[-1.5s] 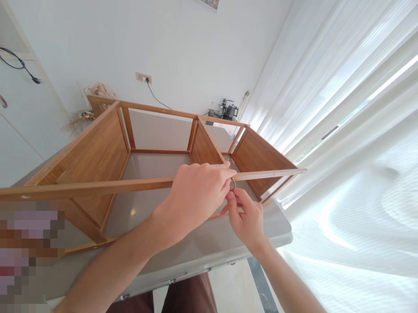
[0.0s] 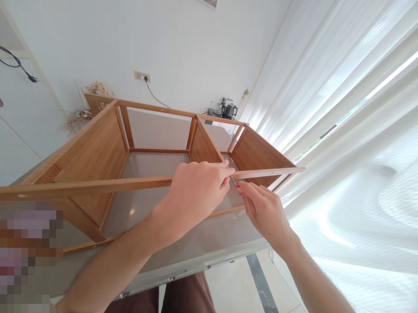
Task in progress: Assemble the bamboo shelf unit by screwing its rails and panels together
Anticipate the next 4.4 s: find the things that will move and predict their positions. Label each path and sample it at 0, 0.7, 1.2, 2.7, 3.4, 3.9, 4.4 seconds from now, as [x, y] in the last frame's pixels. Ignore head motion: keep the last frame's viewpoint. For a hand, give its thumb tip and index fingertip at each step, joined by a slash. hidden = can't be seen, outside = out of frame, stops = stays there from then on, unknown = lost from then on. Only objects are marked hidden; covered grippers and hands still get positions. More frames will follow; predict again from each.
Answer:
right hand: [245, 190]/[236, 193] [224, 190]/[223, 203] [226, 193]/[223, 205] [243, 192]/[238, 201] [225, 191]/[225, 205] [225, 195]/[221, 208] [230, 193]/[229, 205]

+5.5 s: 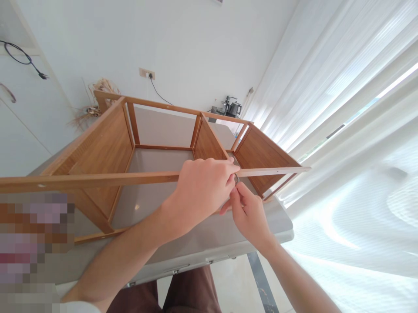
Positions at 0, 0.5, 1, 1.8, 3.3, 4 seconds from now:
small metal hex key: [237, 180] [237, 180] [236, 181] [235, 180] [239, 190] [223, 210]
left hand: [228, 174]/[234, 171] [229, 174]/[235, 171] [227, 175]/[237, 170] [227, 173]/[236, 171] [230, 175]/[237, 169] [237, 170]/[227, 171]
right hand: [230, 189]/[232, 203] [231, 190]/[230, 206] [232, 191]/[232, 204] [234, 191]/[232, 203] [240, 201]/[235, 204] [219, 217]/[215, 217]

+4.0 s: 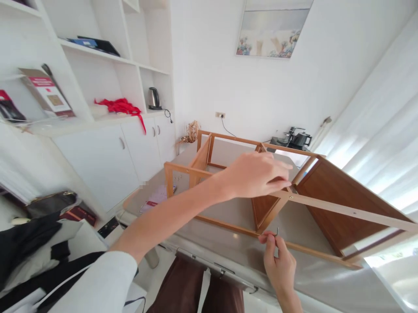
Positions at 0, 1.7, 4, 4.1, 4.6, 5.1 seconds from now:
small metal hex key: [276, 233] hidden hidden hidden [289, 243] [275, 233]
left hand: [290, 183]/[282, 186] [207, 203]/[220, 204] [257, 244]/[263, 245] [259, 242]/[264, 245] [256, 241]/[261, 243] [258, 241]/[259, 244]
right hand: [271, 237]/[266, 238] [279, 235]/[275, 232] unknown

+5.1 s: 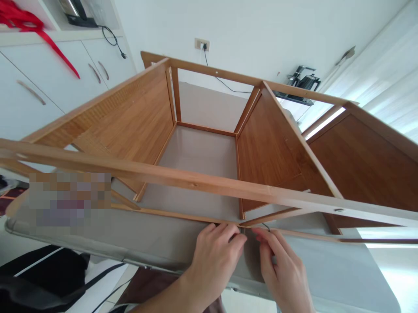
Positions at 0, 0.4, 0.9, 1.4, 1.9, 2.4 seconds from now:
small metal hex key: [266, 227] [262, 230] [262, 226] [263, 222] [263, 217] [265, 218]
left hand: [241, 239]/[242, 245] [240, 236]/[240, 239] [233, 225]/[232, 215] [236, 224]/[238, 212] [237, 224]/[239, 211] [235, 219]/[241, 196]
right hand: [265, 243]/[253, 233] [252, 246]/[250, 237] [249, 236]/[250, 231] unknown

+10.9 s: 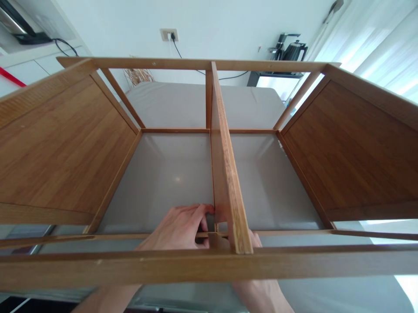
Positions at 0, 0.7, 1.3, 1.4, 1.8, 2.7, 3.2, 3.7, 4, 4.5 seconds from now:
small metal hex key: hidden [229, 232] [231, 232] [232, 233] [228, 240] [220, 256] [231, 256] [215, 256] stops
left hand: [208, 239]/[209, 225] [208, 241]/[209, 222] [207, 242]/[210, 221] [207, 242]/[210, 220] [206, 243]/[210, 221] [206, 244]/[204, 229] [207, 243]/[205, 227] [207, 243]/[206, 227] [206, 243]/[207, 225] [207, 244]/[202, 230]
right hand: [225, 247]/[220, 248] [219, 249]/[220, 253] [217, 251]/[218, 249] [219, 255]/[219, 250] [243, 285]/[227, 274] [230, 268]/[223, 261] [238, 269]/[231, 267] [229, 268]/[219, 264] stops

